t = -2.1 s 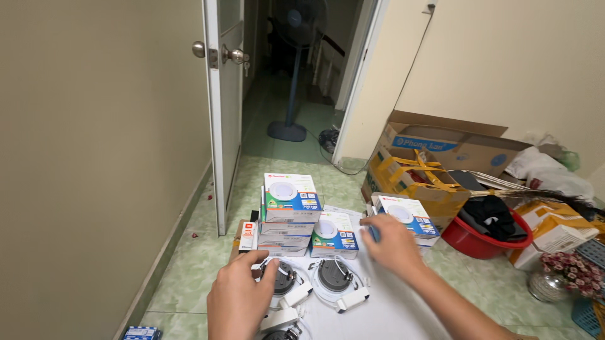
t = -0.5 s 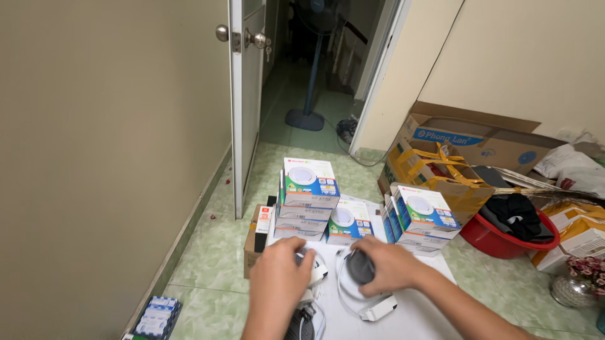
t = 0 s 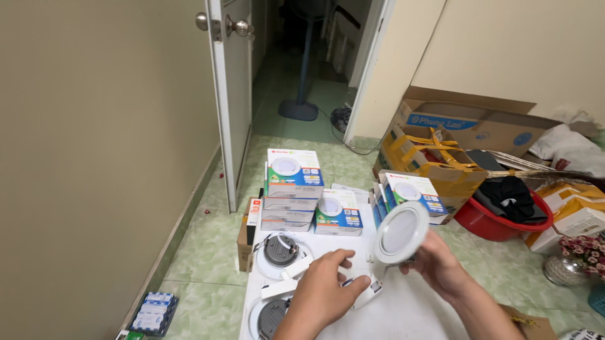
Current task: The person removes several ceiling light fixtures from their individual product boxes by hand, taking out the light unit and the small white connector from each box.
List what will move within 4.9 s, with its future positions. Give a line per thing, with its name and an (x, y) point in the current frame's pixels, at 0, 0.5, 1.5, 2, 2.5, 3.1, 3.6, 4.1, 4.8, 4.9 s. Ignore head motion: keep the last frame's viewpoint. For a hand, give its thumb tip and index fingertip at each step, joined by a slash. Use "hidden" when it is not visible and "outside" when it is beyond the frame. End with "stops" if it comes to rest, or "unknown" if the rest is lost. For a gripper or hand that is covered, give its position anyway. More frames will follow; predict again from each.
round white LED downlight with wired driver: (401, 233) (430, 258) (443, 254) (441, 247) (465, 250) (444, 247) (432, 250) (432, 251) (432, 263) (433, 264)
left hand: (368, 279)/(355, 256) (386, 259)/(389, 252) (394, 253)/(401, 238) (384, 252)/(388, 234) (397, 255)/(405, 241) (380, 250)/(378, 232) (386, 256)/(383, 240) (383, 258)/(379, 239) (415, 277)/(412, 253) (424, 281)/(420, 255)
right hand: (416, 237)/(399, 230) (443, 242)/(403, 232) (444, 268)/(428, 239) (448, 264)/(439, 234) (464, 273)/(458, 252) (468, 278)/(448, 234) (465, 256)/(433, 240) (462, 258)/(442, 247) (422, 264)/(405, 253) (416, 266)/(400, 253)

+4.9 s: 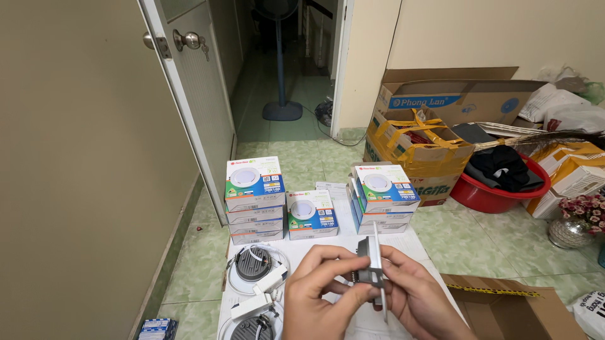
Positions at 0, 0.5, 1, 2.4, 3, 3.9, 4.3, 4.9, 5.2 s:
round white LED downlight with wired driver: (373, 268) (372, 259) (373, 256) (378, 251) (374, 253) (375, 267) (375, 253) (375, 253) (388, 260)
left hand: (375, 284)/(367, 258) (344, 266)/(335, 248) (337, 264)/(330, 241) (343, 262)/(339, 250) (338, 257)/(339, 264) (337, 252)/(348, 269) (350, 265)/(347, 253) (361, 272)/(348, 251) (392, 290)/(377, 262)
right hand: (382, 263)/(366, 251) (414, 253)/(389, 242) (407, 272)/(399, 237) (416, 250)/(391, 240) (414, 243)/(414, 270) (402, 244)/(412, 281) (414, 241)/(392, 257) (407, 244)/(388, 255) (386, 258)/(368, 257)

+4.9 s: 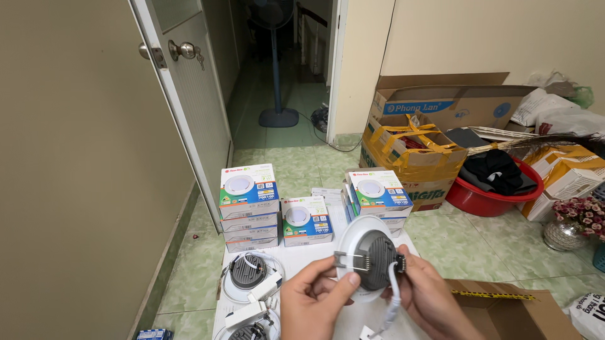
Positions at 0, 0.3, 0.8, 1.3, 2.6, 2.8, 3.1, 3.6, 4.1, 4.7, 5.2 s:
round white LED downlight with wired driver: (370, 259) (382, 266) (361, 254) (359, 250) (410, 230) (381, 262) (349, 292) (342, 295) (338, 296) (343, 297) (342, 299)
left hand: (355, 278)/(343, 257) (385, 295)/(370, 267) (337, 270)/(331, 253) (334, 267)/(332, 256) unknown
right hand: (401, 249)/(382, 261) (380, 263)/(363, 263) (404, 246)/(376, 245) (386, 265)/(372, 272) (436, 252)/(423, 240) (397, 277)/(390, 267) (363, 295)/(358, 294) (378, 316)/(361, 295) (352, 327)/(362, 288) (364, 303)/(351, 288) (364, 303)/(352, 287)

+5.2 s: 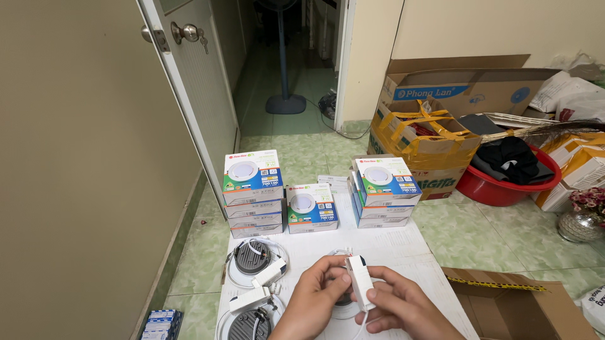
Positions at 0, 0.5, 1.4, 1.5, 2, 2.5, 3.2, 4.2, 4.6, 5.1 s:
right hand: (368, 291)/(356, 275) (375, 289)/(350, 280) (374, 292)/(346, 301) (374, 291)/(346, 290) (370, 290)/(360, 284) (360, 301)/(370, 277) (352, 303)/(357, 293) (366, 291)/(370, 286) (379, 297)/(368, 286) (377, 295)/(362, 290)

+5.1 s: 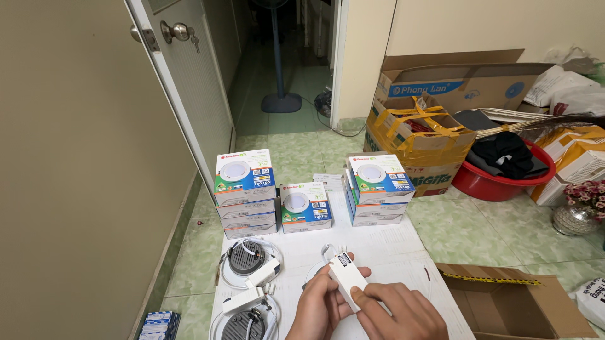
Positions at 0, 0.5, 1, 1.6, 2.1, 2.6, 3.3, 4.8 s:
round white LED downlight with wired driver: (340, 282) (342, 282) (345, 281) (353, 285) (354, 287) (340, 287) (335, 291) (333, 288)
left hand: (337, 284)/(353, 257) (346, 275)/(351, 264) (347, 273)/(337, 256) (355, 281)/(349, 268) (356, 284)/(349, 266) (350, 278)/(340, 260) (317, 290)/(326, 268) (344, 321)/(331, 307)
right hand: (367, 294)/(353, 289) (356, 304)/(360, 285) (360, 302)/(353, 254) (382, 277)/(349, 289) (385, 284)/(349, 272) (358, 296)/(353, 269) (344, 322)/(345, 288) (374, 300)/(351, 289)

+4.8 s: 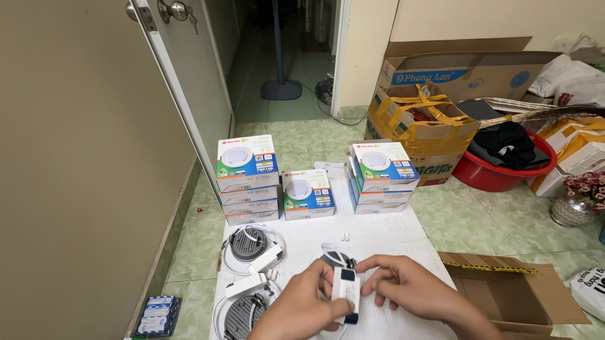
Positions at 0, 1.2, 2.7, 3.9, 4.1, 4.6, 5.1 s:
round white LED downlight with wired driver: (338, 274) (340, 273) (347, 283) (345, 284) (348, 281) (356, 255) (362, 262)
left hand: (351, 306)/(337, 292) (324, 278)/(326, 268) (332, 306)/(335, 294) (337, 303)/(323, 278) (339, 303)/(329, 271) (362, 270)/(329, 242) (348, 273)/(335, 232)
right hand: (379, 286)/(356, 274) (387, 328)/(365, 306) (372, 265)/(363, 240) (344, 269)/(348, 248) (344, 292)/(351, 255) (357, 259)/(375, 233) (370, 262)/(371, 224)

